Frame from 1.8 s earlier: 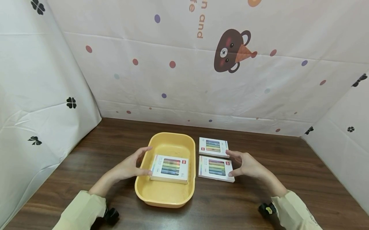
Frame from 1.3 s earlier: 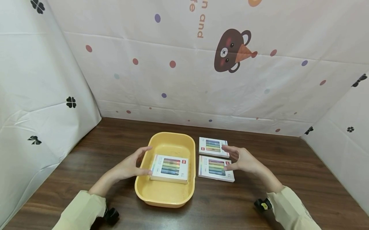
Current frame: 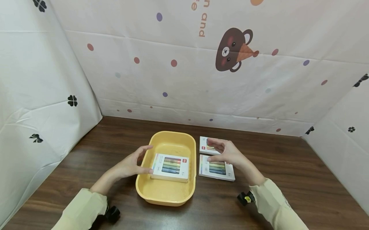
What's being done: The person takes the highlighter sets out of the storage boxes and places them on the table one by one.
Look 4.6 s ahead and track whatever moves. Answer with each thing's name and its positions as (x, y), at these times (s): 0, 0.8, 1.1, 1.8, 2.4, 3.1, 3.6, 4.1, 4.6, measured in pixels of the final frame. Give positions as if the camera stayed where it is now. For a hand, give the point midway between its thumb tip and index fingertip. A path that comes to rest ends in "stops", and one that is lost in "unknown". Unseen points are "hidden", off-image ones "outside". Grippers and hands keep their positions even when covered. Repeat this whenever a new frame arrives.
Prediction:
right hand: (209, 150) (202, 149) (199, 150) (192, 153) (188, 156) (182, 162) (181, 165) (180, 169) (181, 171)

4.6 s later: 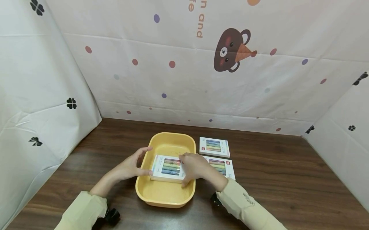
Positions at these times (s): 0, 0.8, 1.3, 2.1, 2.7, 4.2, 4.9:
white highlighter box with window: (171, 168) (169, 168) (167, 167) (171, 166) (177, 162) (205, 160) (216, 164)
right hand: (181, 172) (181, 170) (179, 167) (182, 164) (189, 162) (219, 161) (231, 166)

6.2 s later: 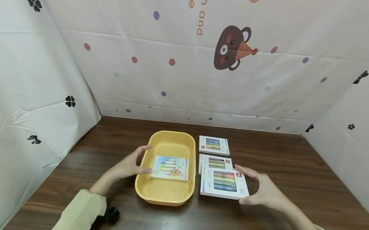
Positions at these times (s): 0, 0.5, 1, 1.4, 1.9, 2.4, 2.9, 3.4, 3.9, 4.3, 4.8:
white highlighter box with window: (224, 183) (223, 188) (221, 191) (220, 194) (219, 195) (220, 196) stops
right hand: (239, 185) (237, 190) (236, 193) (234, 194) (232, 196) (232, 199) (233, 199) (232, 192) (228, 186) (224, 180) (219, 174)

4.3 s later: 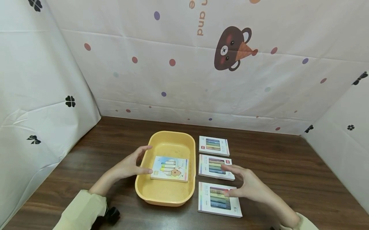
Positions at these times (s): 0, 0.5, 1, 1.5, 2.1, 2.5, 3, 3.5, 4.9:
highlighter box with cartoon lion: (170, 168) (170, 168) (170, 168) (170, 168) (170, 168) (170, 169) (170, 168) (170, 167) (158, 157)
left hand: (151, 159) (153, 160) (157, 161) (163, 167) (166, 170) (165, 172) (164, 172) (165, 167) (150, 157)
right hand: (224, 181) (219, 174) (212, 166) (203, 162) (196, 164) (194, 165) stops

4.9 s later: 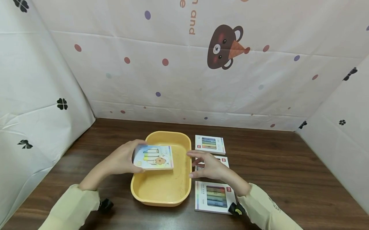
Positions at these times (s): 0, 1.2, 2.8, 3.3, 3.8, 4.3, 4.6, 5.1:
highlighter box with cartoon lion: (153, 157) (131, 156) (113, 160) (117, 158) (117, 160) (117, 161) stops
left hand: (146, 158) (122, 159) (103, 161) (107, 159) (107, 160) (108, 162) (107, 162) (105, 160)

